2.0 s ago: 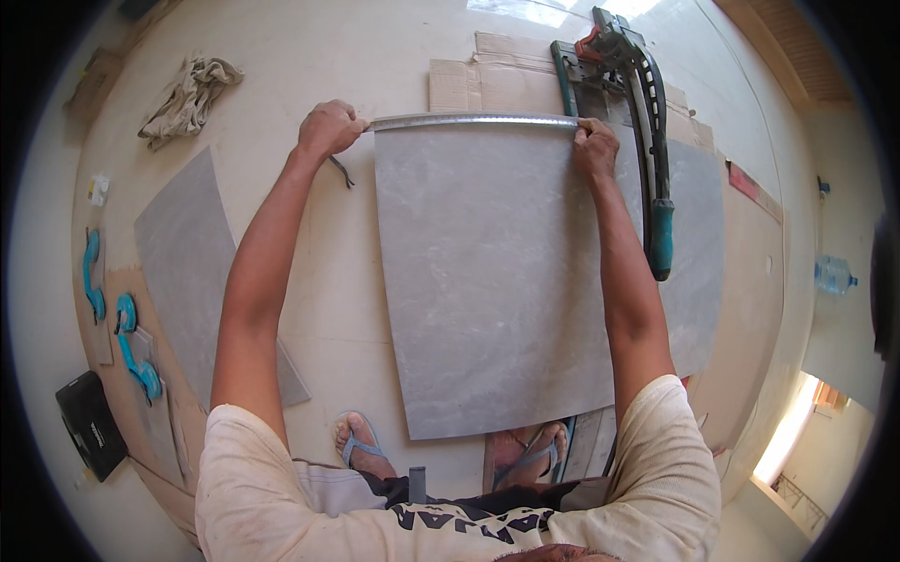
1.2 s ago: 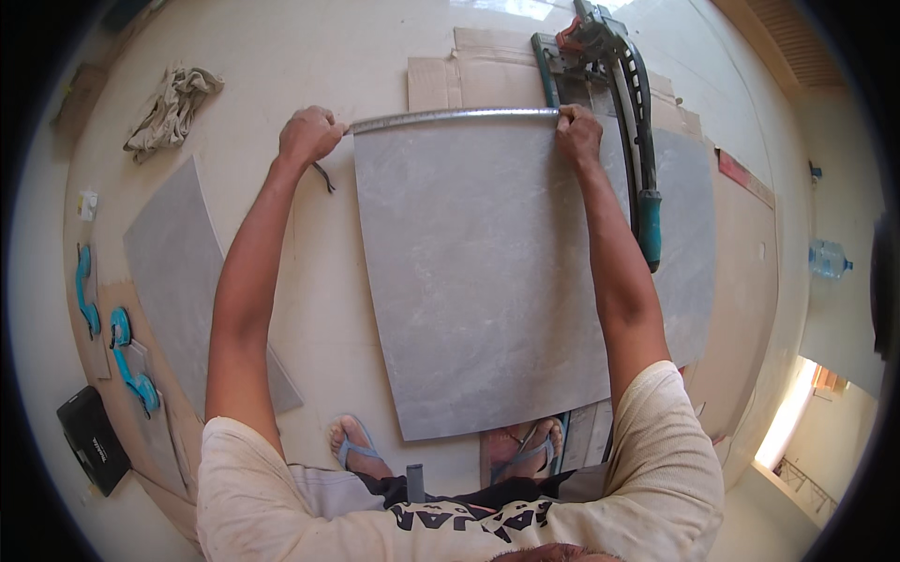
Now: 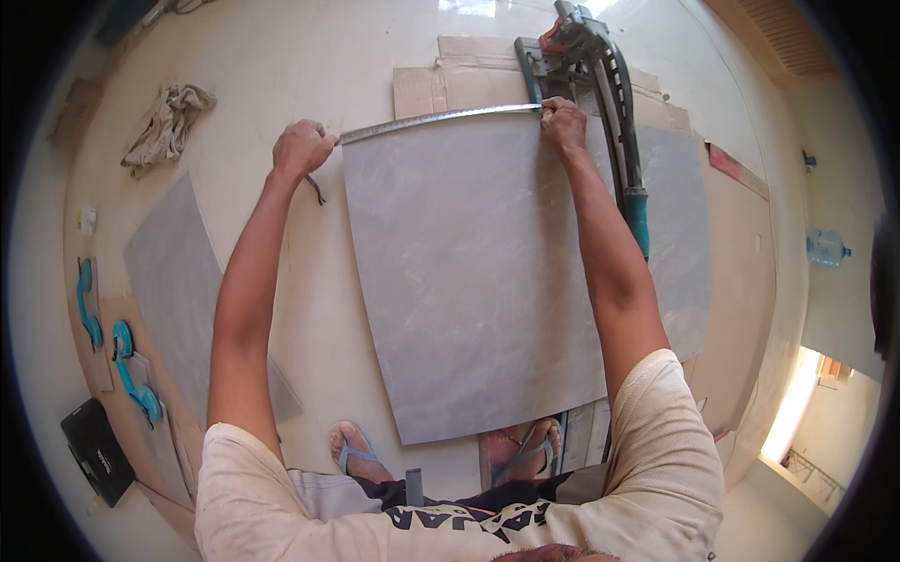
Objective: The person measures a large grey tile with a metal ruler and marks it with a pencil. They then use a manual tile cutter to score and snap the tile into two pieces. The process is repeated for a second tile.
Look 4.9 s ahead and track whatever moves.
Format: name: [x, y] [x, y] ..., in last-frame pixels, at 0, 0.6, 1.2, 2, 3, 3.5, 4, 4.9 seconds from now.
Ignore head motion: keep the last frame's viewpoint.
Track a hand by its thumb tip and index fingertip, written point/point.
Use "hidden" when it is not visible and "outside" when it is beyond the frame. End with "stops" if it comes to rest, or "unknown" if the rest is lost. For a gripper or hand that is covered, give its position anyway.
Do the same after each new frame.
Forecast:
metal tape measure: [427, 118] [441, 162] [449, 146] [407, 97] [424, 139] [432, 144] [431, 143] [430, 135]
short dark pencil: [510, 438] [510, 438] [510, 438] hidden [586, 202] [558, 134] [558, 128] [557, 125]
left hand: [335, 138]/[322, 142] [338, 172]/[326, 176] [348, 162]/[334, 166] [292, 143]/[280, 150] [307, 163]/[290, 168] [335, 158]/[325, 163] [335, 153]/[325, 158] [339, 144]/[341, 148]
right hand: [549, 108]/[547, 104] [565, 170]/[568, 159] [492, 370]/[496, 363] [516, 445]/[514, 436] [587, 218]/[580, 208] [553, 146]/[556, 139] [555, 138]/[560, 132] [554, 128]/[556, 127]

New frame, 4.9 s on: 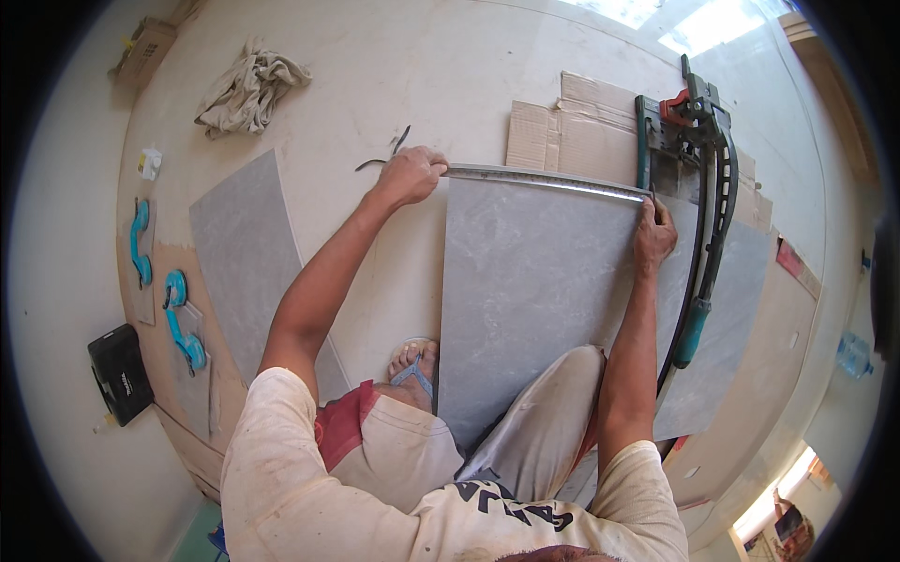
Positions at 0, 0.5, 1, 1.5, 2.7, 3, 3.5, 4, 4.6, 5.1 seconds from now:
metal tape measure: [534, 178] [535, 178] [534, 178] [539, 179] [543, 179] [523, 157] [502, 105] [500, 99] [511, 102] [502, 106]
left hand: [442, 166]/[442, 166] [443, 168]/[441, 167] [439, 168]/[435, 166] [436, 165]/[434, 164] [433, 165]/[430, 162] [423, 166]/[421, 172] [430, 170]/[430, 181] stops

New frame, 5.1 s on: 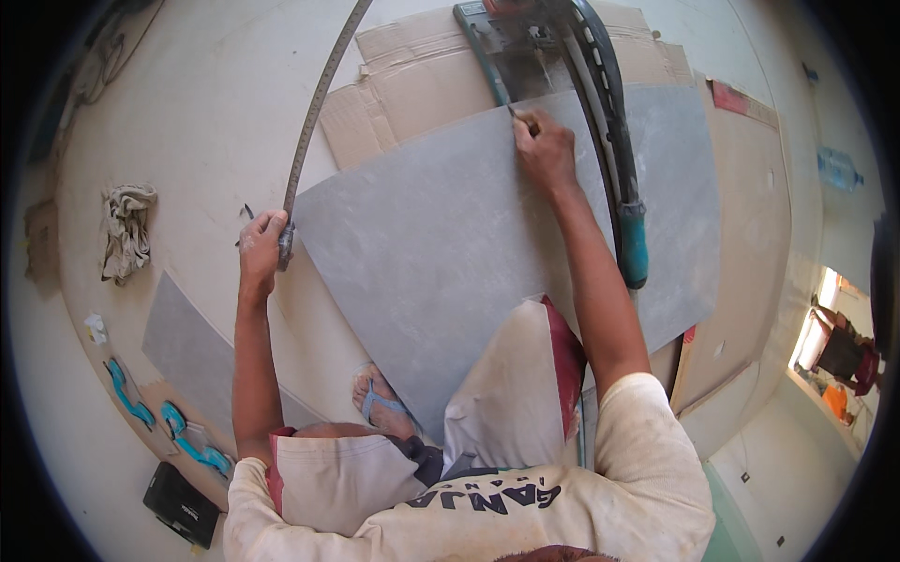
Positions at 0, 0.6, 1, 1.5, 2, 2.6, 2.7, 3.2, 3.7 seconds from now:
metal tape measure: [312, 112] [312, 116] [312, 109] [315, 110] [313, 112] [314, 112] [314, 114] [319, 107] [325, 98]

